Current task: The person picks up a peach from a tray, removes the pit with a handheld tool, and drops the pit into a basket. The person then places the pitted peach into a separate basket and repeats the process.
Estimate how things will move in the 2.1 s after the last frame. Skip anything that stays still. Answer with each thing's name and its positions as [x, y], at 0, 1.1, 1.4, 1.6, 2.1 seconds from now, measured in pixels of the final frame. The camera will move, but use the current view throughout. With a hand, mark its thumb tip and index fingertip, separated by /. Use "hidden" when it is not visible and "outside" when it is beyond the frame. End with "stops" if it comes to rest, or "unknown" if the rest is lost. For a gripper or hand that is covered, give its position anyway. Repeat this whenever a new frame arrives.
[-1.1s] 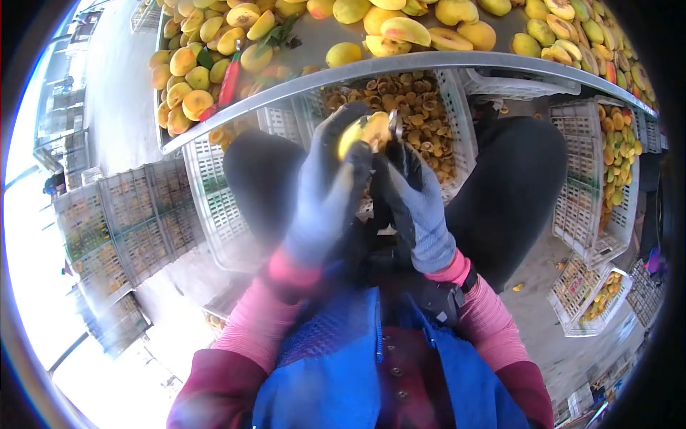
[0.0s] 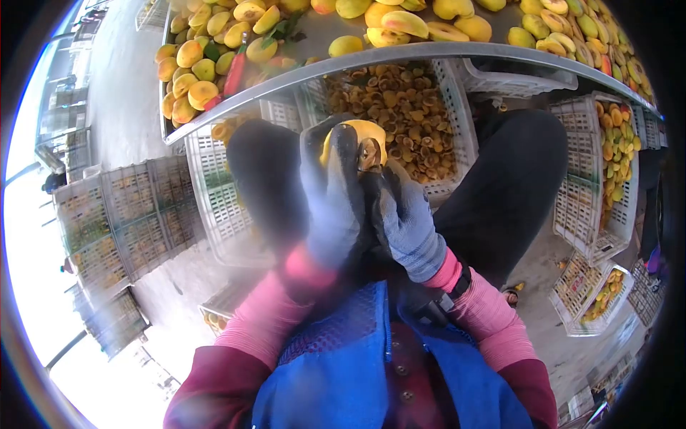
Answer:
yellow peach half: [358, 142] [400, 172] [399, 176] [388, 181] [374, 154]
metal pitting tool: [370, 163] hidden hidden hidden [381, 188]
left hand: [350, 141]/[344, 122] [399, 171]/[399, 147] [413, 173]/[417, 157] [395, 181]/[401, 167] [385, 145]/[390, 143]
right hand: [372, 194]/[385, 159] [412, 222]/[388, 244] [430, 230]/[398, 273] [412, 236]/[389, 280] [396, 176]/[381, 224]

